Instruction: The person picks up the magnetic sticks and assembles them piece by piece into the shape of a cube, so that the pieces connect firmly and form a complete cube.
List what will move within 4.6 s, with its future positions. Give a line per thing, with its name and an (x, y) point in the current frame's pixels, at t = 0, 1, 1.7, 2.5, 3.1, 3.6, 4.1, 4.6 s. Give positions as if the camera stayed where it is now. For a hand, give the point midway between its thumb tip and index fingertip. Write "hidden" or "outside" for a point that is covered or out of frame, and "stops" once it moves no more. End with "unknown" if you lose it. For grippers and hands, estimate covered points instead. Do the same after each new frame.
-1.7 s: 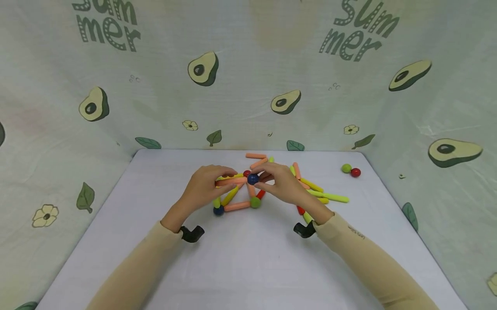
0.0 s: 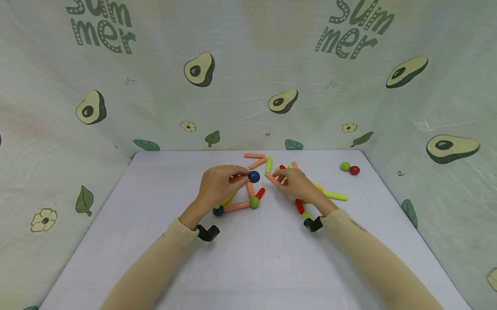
peach magnetic stick: (273, 180) (255, 190) (254, 191) (254, 193) (255, 191) (254, 189) (254, 189) hidden
short red magnetic stick: (260, 194) (260, 194) (260, 194) (260, 194) (267, 200) (273, 205) (254, 200) (229, 194)
left hand: (250, 179) (251, 180) (241, 183) (220, 189) stops
right hand: (275, 183) (256, 194) (254, 196) (265, 194) (262, 202) (270, 207) (254, 205) (229, 199)

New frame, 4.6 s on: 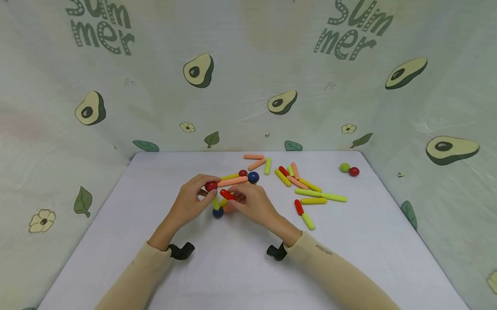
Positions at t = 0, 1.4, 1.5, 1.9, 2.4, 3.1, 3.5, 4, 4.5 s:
yellow magnetic stick: (314, 201) (314, 201) (311, 201) (310, 197) (264, 202) (245, 201) (251, 198) (256, 199) (252, 199)
right hand: (228, 200) (307, 199) (313, 201) (313, 203) (265, 207) (248, 205) (252, 203) stops

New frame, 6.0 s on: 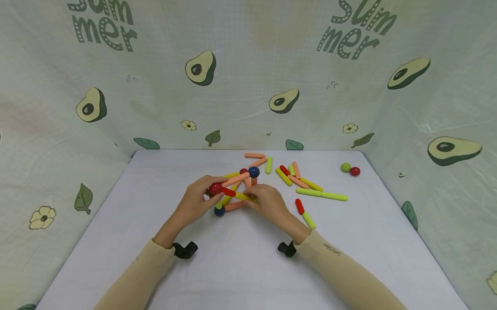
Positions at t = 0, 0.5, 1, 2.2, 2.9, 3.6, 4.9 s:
blue magnetic ball: (254, 172) (254, 171) (255, 174) (242, 188) (240, 192) (225, 190) (220, 188)
peach magnetic stick: (254, 182) (254, 181) (255, 188) (243, 202) (240, 205) (225, 204) (220, 202)
yellow magnetic stick: (245, 197) (244, 195) (244, 196) (232, 205) (231, 205) hidden hidden
left hand: (225, 190) (225, 190) (224, 190) (237, 191) (235, 194) (228, 192) (222, 191)
right hand: (244, 201) (245, 197) (256, 197) (248, 206) (254, 194) (256, 212) (318, 195)

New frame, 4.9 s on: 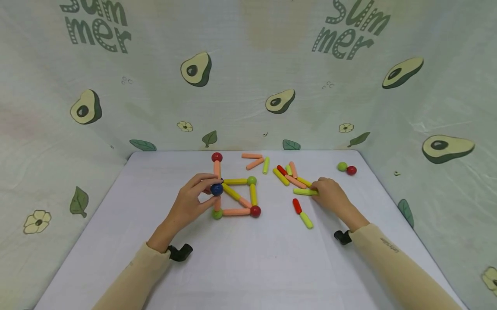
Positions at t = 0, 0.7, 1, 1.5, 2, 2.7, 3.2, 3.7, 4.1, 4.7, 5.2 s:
long lime magnetic stick: (306, 192) (304, 187) (282, 185) (238, 187) (236, 187) (238, 188) stops
red magnetic ball: (351, 171) (351, 171) (351, 171) (351, 171) (351, 171) (351, 171) (352, 170) (342, 167) (289, 178) (259, 187) (259, 187)
left hand: (219, 192) (219, 192) (219, 192) (220, 193) (225, 192) (228, 192) (228, 192) (228, 192) (229, 191) (230, 192) (252, 189)
right hand: (315, 195) (314, 193) (290, 190) (248, 190) (244, 190) (316, 170) (357, 170) (344, 166) (290, 180) (260, 190) (262, 190)

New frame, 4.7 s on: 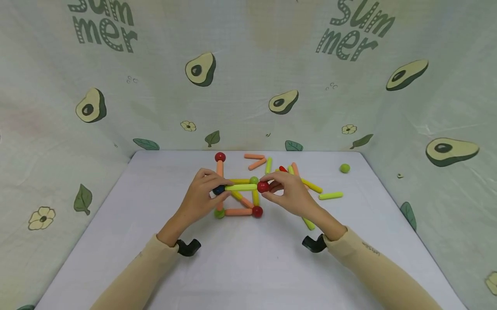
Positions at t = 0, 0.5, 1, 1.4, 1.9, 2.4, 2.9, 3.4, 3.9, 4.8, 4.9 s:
long lime magnetic stick: (331, 196) (331, 196) (331, 196) (331, 196) (326, 198) (280, 207) (264, 202) (263, 197) stops
left hand: (232, 191) (255, 188) (259, 187) (258, 186) (258, 188) (257, 189) (258, 188) (257, 187) (250, 188) (229, 191) (229, 191)
right hand: (263, 190) (264, 190) (276, 188) (324, 191) (330, 200) (284, 207) (267, 205) (262, 202) (260, 201) (291, 198) (296, 201)

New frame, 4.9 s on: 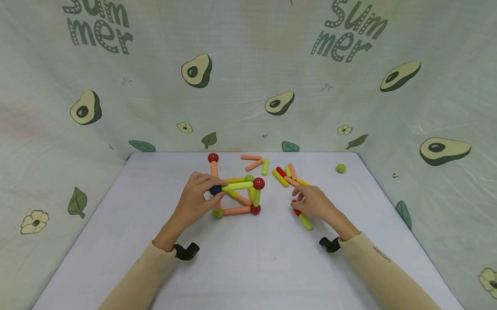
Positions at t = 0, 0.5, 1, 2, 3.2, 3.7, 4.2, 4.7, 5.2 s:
short red magnetic stick: (296, 208) (286, 200) (269, 202) (226, 196) stops
peach magnetic stick: (292, 183) (292, 183) (292, 183) (292, 183) (292, 183) (296, 193) (287, 195) (248, 211) (242, 210)
short red magnetic stick: (281, 172) (281, 172) (281, 172) (281, 172) (281, 172) (286, 181) stops
right hand: (292, 201) (289, 204) (270, 207) (227, 200) (296, 185) (297, 193) (289, 197) (246, 215) (238, 213)

